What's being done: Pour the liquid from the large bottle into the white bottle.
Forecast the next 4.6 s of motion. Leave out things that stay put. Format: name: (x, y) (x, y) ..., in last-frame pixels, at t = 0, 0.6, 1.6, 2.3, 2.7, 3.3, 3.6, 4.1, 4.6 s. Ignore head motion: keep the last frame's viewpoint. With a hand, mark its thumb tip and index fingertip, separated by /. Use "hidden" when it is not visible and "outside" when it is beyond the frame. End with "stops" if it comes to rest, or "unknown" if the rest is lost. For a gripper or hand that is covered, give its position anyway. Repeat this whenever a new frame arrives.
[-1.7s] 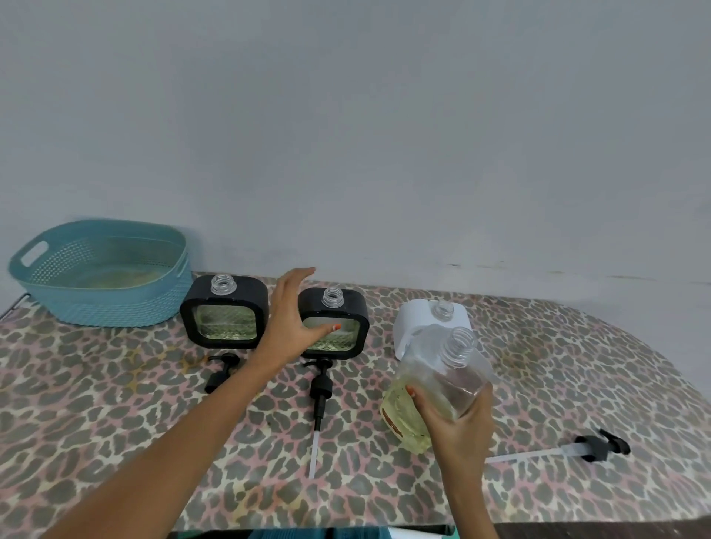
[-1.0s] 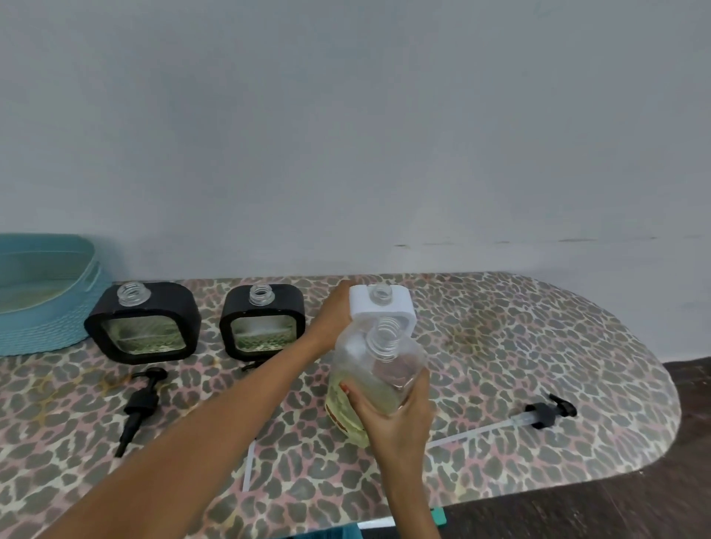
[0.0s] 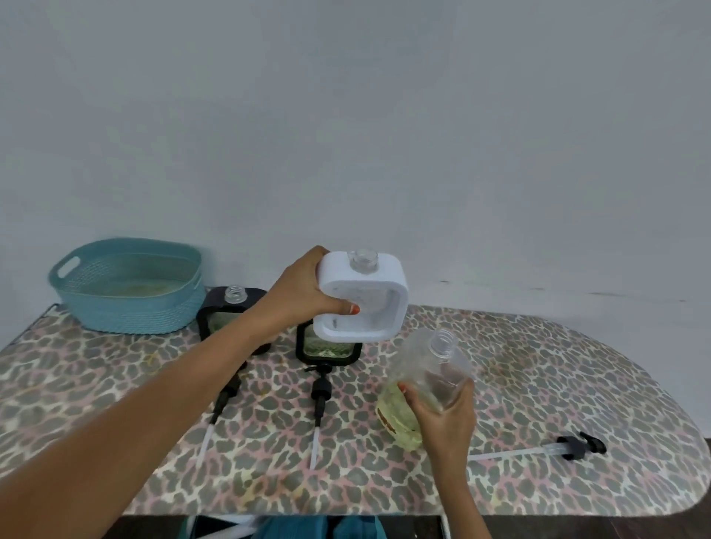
large clear plastic bottle: (423, 387) (407, 385) (390, 354) (412, 342) (414, 338) (421, 333) (425, 331) (427, 328) (433, 325)
white square dispenser bottle: (361, 297) (280, 394) (282, 421) (294, 417) (297, 415) (298, 413) stops
left hand: (358, 306)/(343, 266) (267, 400)/(265, 353) (281, 422)/(277, 376) (294, 416)/(289, 369) (295, 415)/(290, 369) (297, 413)/(291, 368) (300, 412)/(293, 367) stops
right hand: (392, 386)/(432, 370) (370, 392)/(420, 365) (381, 376)/(385, 326) (402, 362)/(391, 317) (411, 360)/(391, 316) (422, 349)/(402, 312) (428, 347)/(400, 310) (431, 356)/(402, 308) (431, 348)/(411, 305)

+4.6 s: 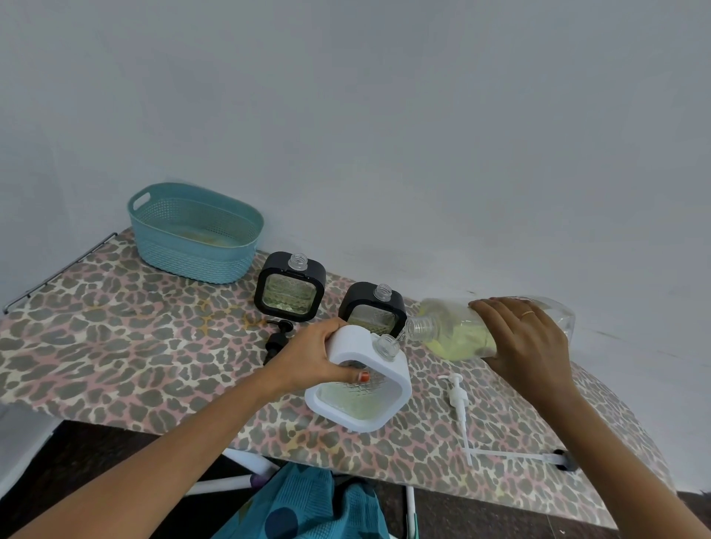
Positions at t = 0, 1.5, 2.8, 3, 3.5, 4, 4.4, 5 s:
large clear plastic bottle: (491, 328) (501, 326) (508, 325) (509, 326) (509, 325) (512, 324) stops
right hand: (481, 348)/(478, 306) (491, 348)/(487, 306) (500, 346)/(493, 307) (501, 347)/(493, 309) (501, 346)/(493, 309) (500, 340)/(496, 304) (503, 337)/(498, 304) (506, 329)/(499, 302)

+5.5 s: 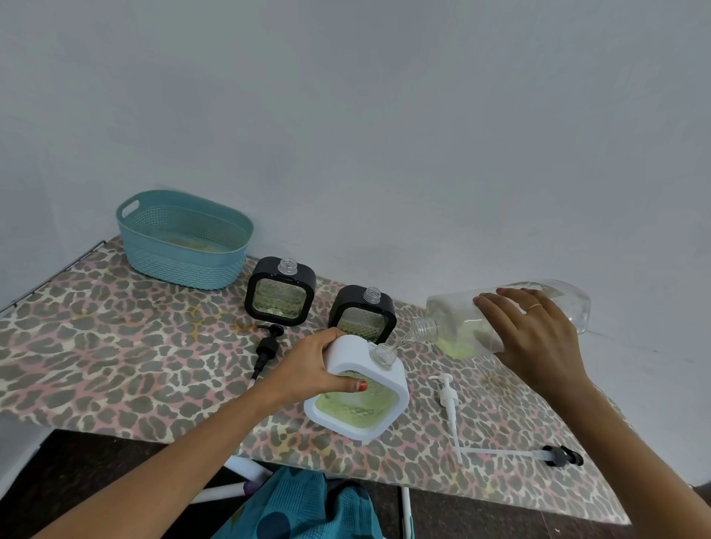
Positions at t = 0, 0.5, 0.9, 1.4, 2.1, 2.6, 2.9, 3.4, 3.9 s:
large clear plastic bottle: (503, 318) (505, 317) (505, 316) (504, 314) (501, 311) (499, 308) (499, 306) stops
right hand: (490, 323)/(485, 302) (482, 318)/(487, 299) (481, 318)/(486, 298) (479, 317)/(483, 297) (488, 314)/(478, 298) (487, 311)/(472, 297) (489, 307)/(472, 296) (488, 302)/(468, 295) (493, 297)/(468, 295)

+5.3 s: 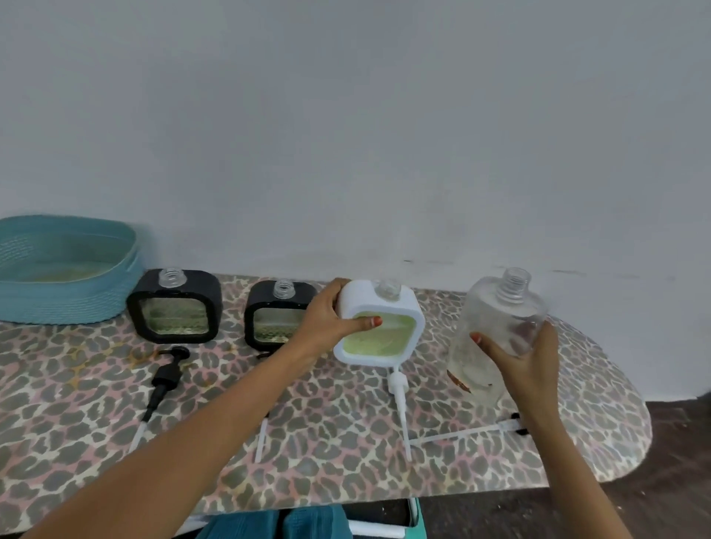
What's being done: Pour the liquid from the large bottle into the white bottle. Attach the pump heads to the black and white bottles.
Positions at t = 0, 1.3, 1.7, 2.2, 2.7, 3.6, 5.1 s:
large clear plastic bottle: (494, 337) (492, 332) (473, 349) stops
black pump head: (166, 379) (166, 379) (166, 379) (166, 379) (166, 379) (171, 383) (162, 261)
left hand: (379, 319)/(365, 290) (392, 323)/(377, 288) (394, 319)/(373, 270) (352, 351)/(334, 300) (180, 353)/(166, 297) (152, 293)/(139, 253) (160, 296)/(158, 265)
right hand: (469, 332)/(512, 310) (490, 340)/(515, 309) (499, 342)/(539, 312) (452, 384)/(488, 352) (246, 358)/(278, 322) (152, 367)/(192, 349) (156, 266)/(168, 250)

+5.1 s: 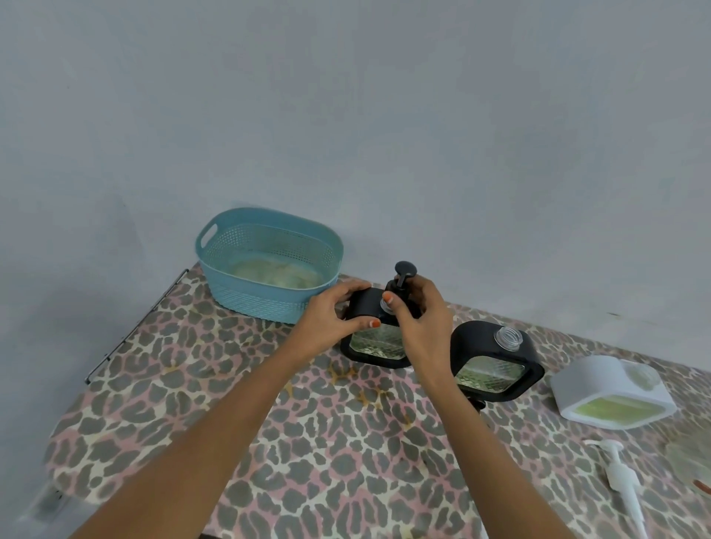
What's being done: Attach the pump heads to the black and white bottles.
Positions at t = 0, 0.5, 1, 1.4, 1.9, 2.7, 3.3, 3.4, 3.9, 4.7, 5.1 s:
right hand: (387, 290)/(397, 273) (374, 293)/(403, 279) (389, 303)/(394, 284) (386, 301)/(396, 272) (377, 300)/(399, 280) (391, 305)/(387, 284) (390, 305)/(388, 281) (392, 305)/(392, 284) (383, 305)/(392, 287) (381, 300)/(397, 287) (419, 310)/(435, 288)

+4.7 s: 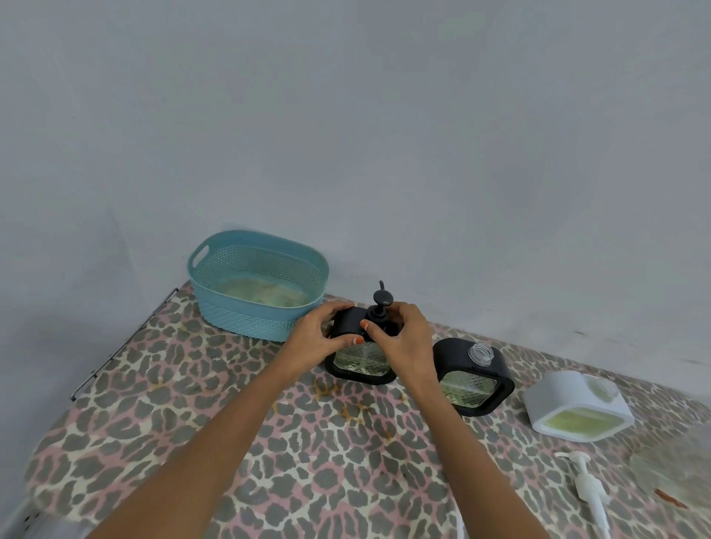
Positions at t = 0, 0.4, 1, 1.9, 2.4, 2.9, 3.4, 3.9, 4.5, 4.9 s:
black pump head: (450, 446) (450, 446) (450, 446) (451, 448) (448, 451) (494, 403) (541, 298) (511, 307) (489, 344) (485, 346)
left hand: (363, 337)/(355, 303) (361, 341)/(355, 306) (423, 368)/(416, 327) (467, 367)/(458, 334) (460, 368)/(453, 333) stops
right hand: (363, 318)/(378, 306) (398, 327)/(413, 307) (477, 370)/(490, 350) (447, 426)/(460, 414) (443, 428)/(453, 449) (489, 386)/(488, 397) (544, 289)/(545, 286) (512, 305)/(518, 298) (486, 347)/(490, 335) (477, 354)/(488, 338)

